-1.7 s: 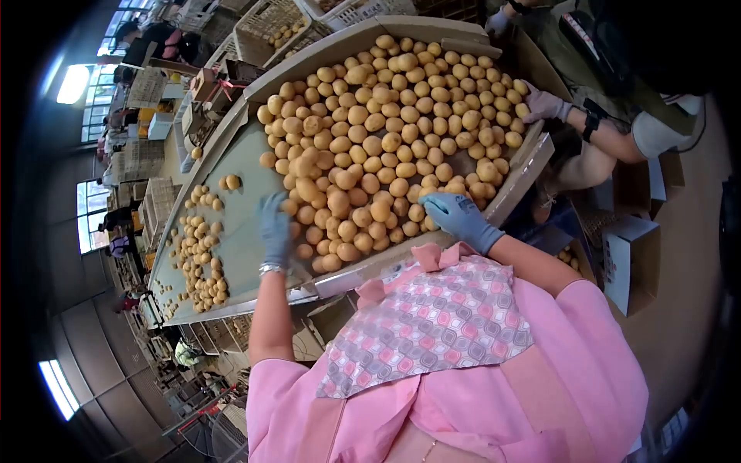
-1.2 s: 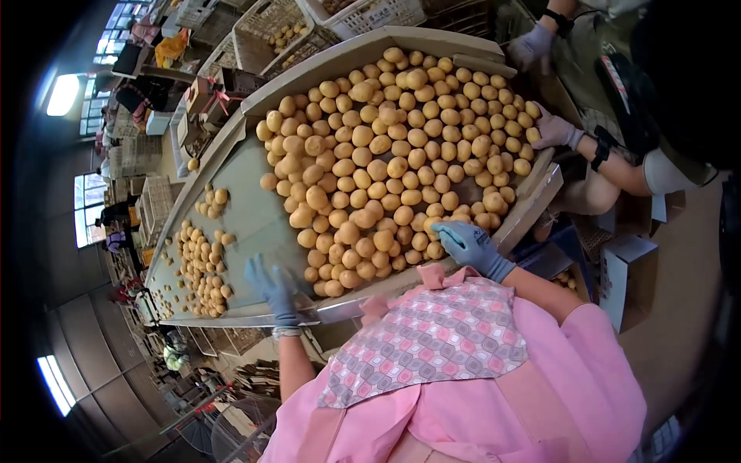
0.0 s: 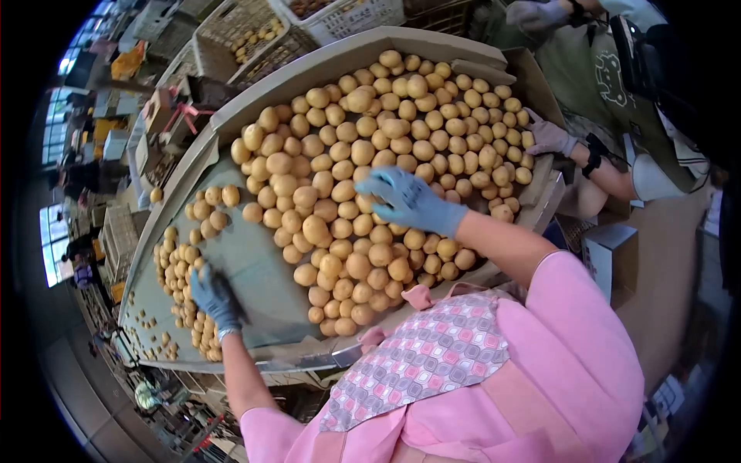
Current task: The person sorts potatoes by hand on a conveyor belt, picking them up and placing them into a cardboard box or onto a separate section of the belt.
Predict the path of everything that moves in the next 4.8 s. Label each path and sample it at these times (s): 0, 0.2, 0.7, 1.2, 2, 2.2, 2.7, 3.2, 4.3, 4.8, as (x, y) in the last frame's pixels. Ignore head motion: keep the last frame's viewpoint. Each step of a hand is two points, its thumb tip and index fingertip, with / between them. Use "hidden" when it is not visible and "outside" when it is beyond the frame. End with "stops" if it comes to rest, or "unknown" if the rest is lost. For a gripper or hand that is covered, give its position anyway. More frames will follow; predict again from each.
reddish potato: hidden hidden hidden hidden (263, 186) (263, 186) (263, 186) (336, 168) hidden hidden
left hand: (214, 277)/(201, 266) (187, 290)/(171, 286) (266, 290)/(260, 272) (239, 305)/(236, 283) (273, 287)/(263, 274) (308, 323)/(302, 312) (246, 264)/(230, 247) (341, 177)/(328, 159) (346, 286)/(336, 258) (254, 264)/(234, 254)
right hand: (374, 204)/(361, 186) (425, 222)/(419, 200) (456, 230)/(452, 211) (455, 229)/(451, 208) (470, 217)/(468, 198) (467, 218)/(464, 197) (474, 219)/(473, 199) (474, 214)/(476, 206) (383, 165)/(372, 157) (418, 264)/(401, 249)

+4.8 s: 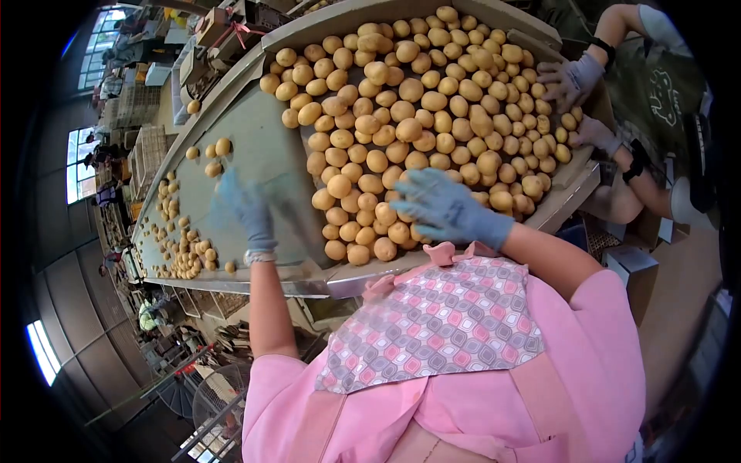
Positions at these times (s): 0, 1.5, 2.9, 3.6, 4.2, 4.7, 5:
left hand: (253, 183)/(236, 169) (356, 215)/(342, 195) (264, 298)/(243, 301) (384, 237)/(397, 206) (349, 169)/(346, 136) (242, 184)/(234, 170) (399, 85)/(402, 67)
right hand: (418, 214)/(402, 191) (493, 186)/(488, 160) (482, 216)/(474, 199) (485, 215)/(480, 200) (485, 211)/(481, 196) (451, 89)/(441, 77) (449, 99)/(449, 61)

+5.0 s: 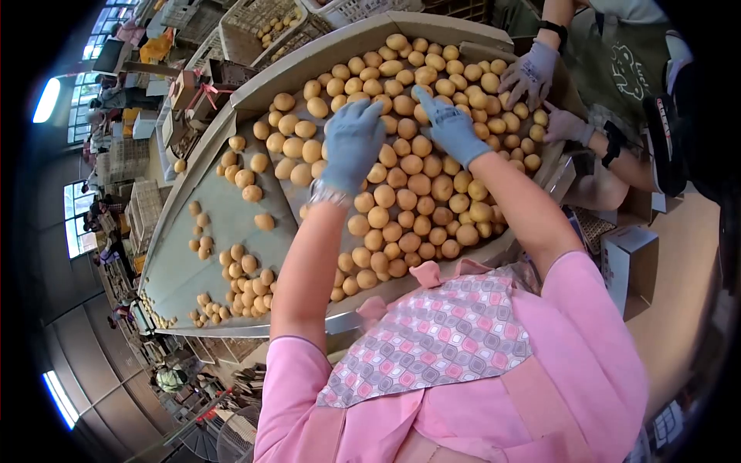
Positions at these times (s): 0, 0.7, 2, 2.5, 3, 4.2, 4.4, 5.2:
brownish blemished potato: hidden hidden (427, 205) (445, 210) (412, 239) (268, 364) hidden hidden
small yellow potato: hidden hidden hidden hidden (440, 215) (477, 210) stops
left hand: (377, 122)/(377, 105) (408, 103)/(406, 100) (426, 229)/(403, 179) (255, 232)/(245, 215) (422, 249)/(420, 218) (268, 354)/(261, 356) (317, 346)/(313, 351) (265, 207)/(253, 187)
right hand: (425, 126)/(419, 90) (424, 66)/(423, 61) (439, 191)/(415, 183) (449, 223)/(437, 185) (439, 231)/(434, 199) (488, 217)/(481, 205) stops

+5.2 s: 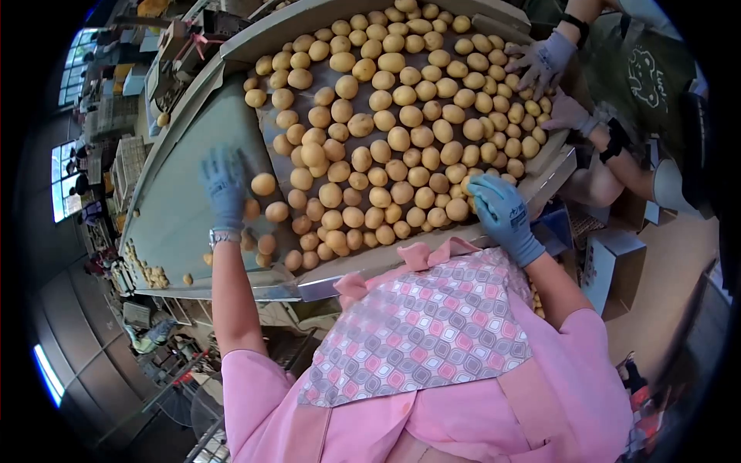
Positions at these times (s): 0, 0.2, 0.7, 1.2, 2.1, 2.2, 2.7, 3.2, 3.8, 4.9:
small yellow potato: (469, 185) (470, 182) (469, 184) (459, 198) (441, 225) hidden hidden hidden hidden hidden
left hand: (244, 167)/(234, 145) (308, 166)/(319, 142) (288, 142)/(287, 112) (281, 171)/(285, 151) (393, 142)/(396, 122) (403, 146)/(409, 122) (318, 222)/(312, 193) (303, 207)/(290, 186) (304, 206)/(297, 187) (308, 62)/(300, 53)
right hand: (477, 201)/(473, 189) (478, 196)/(474, 184) (478, 198)/(474, 185) (424, 174)/(409, 157) (433, 221)/(428, 217) (426, 179)/(419, 181) (370, 49)/(370, 42) (323, 101)/(321, 105) (281, 57)/(281, 55) (472, 155)/(461, 132)

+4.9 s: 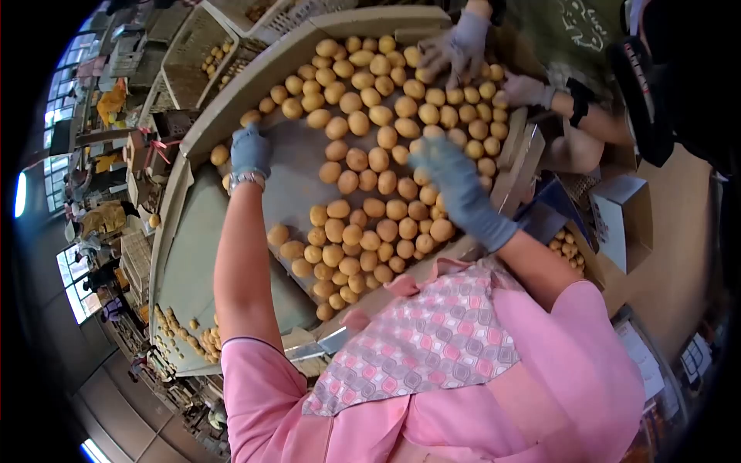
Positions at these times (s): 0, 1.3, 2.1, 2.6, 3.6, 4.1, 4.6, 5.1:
handful of potatoes: hidden hidden hidden hidden hidden hidden (277, 295) (303, 394)
left hand: (265, 135)/(256, 128) (292, 210)/(282, 181) (305, 224)/(302, 205) (331, 160)/(328, 150) (290, 290)/(280, 268) (278, 179)/(283, 155) (266, 291)/(276, 261) (298, 399)/(291, 387)
right hand: (438, 175)/(420, 158) (359, 227)/(351, 220) (426, 166)/(417, 154) (393, 134)/(385, 105) (282, 138)/(279, 132) (337, 183)/(323, 164) (296, 295)/(269, 276) (388, 257)/(367, 237)

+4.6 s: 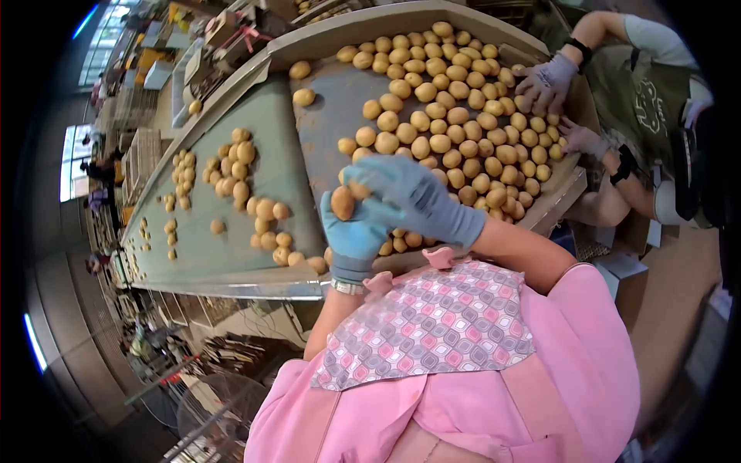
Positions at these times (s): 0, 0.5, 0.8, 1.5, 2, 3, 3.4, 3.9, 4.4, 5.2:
handful of potatoes: (346, 200) (281, 334) hidden hidden hidden hidden hidden hidden hidden hidden
small oval potato: hidden hidden hidden (396, 184) (418, 202) (291, 196) (261, 261) (242, 310) (232, 340) hidden
left hand: (328, 196)/(352, 172) (274, 337)/(271, 322) (268, 319)/(266, 319) (347, 163)/(343, 137) (364, 211)/(341, 179) (283, 208)/(272, 185) (310, 117)/(318, 85) (308, 104)/(313, 78) (222, 338)/(227, 343) (261, 200)/(255, 182)
right hand: (374, 202)/(359, 173) (446, 213)/(436, 189) (435, 223)/(424, 205) (397, 194)/(391, 175) (397, 197)/(385, 190) (311, 194)/(314, 186) (338, 60)/(343, 42) (438, 217)/(429, 196) (386, 225)/(365, 193) (362, 248)/(348, 242)

